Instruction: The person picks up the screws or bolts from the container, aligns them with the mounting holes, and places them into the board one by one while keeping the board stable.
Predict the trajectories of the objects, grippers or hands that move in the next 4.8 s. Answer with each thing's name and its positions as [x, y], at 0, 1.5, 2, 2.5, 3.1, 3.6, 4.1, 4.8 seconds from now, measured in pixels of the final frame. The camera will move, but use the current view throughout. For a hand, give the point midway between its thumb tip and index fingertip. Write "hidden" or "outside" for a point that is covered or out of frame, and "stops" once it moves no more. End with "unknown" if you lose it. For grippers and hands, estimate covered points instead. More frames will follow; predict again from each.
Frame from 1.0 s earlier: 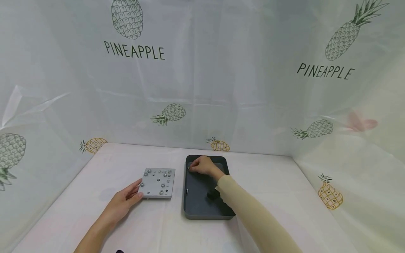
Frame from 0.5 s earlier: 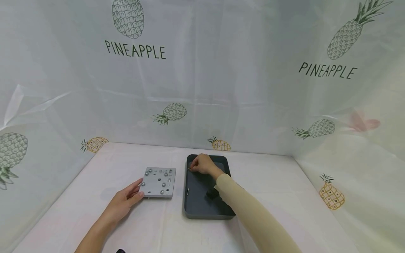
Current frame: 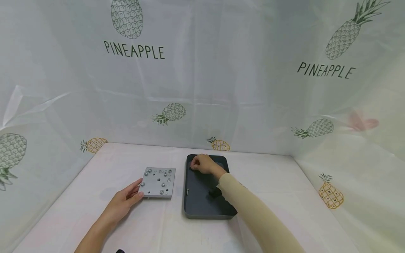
small silver screw: [191, 168] [183, 169] [175, 173] [170, 181] [167, 187] [167, 188] stops
right hand: [192, 170] [182, 170] [175, 176] [169, 184] [167, 189] [167, 190] [170, 186] [194, 191]

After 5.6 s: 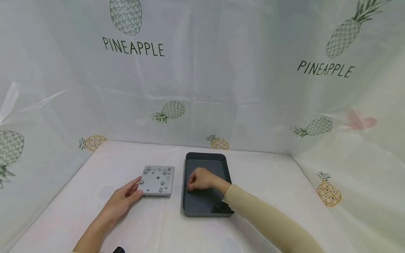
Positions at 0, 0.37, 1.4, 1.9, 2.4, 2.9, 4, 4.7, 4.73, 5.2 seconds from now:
small silver screw: [187, 190] [188, 189] [188, 186] [188, 184] [187, 185] [188, 184] [170, 169] [155, 168] [155, 169] [153, 171]
right hand: [188, 192] [190, 192] [190, 190] [190, 188] [188, 188] [189, 188] [170, 172] [156, 170] [156, 170] [153, 172]

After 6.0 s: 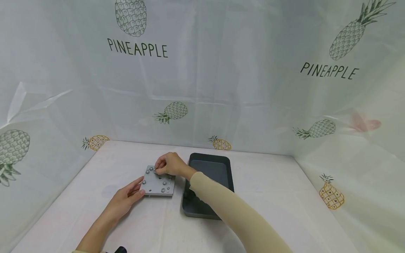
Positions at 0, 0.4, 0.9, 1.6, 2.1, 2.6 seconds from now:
right hand: [154, 173] [159, 171] [188, 159] [198, 161] [158, 171] [153, 174]

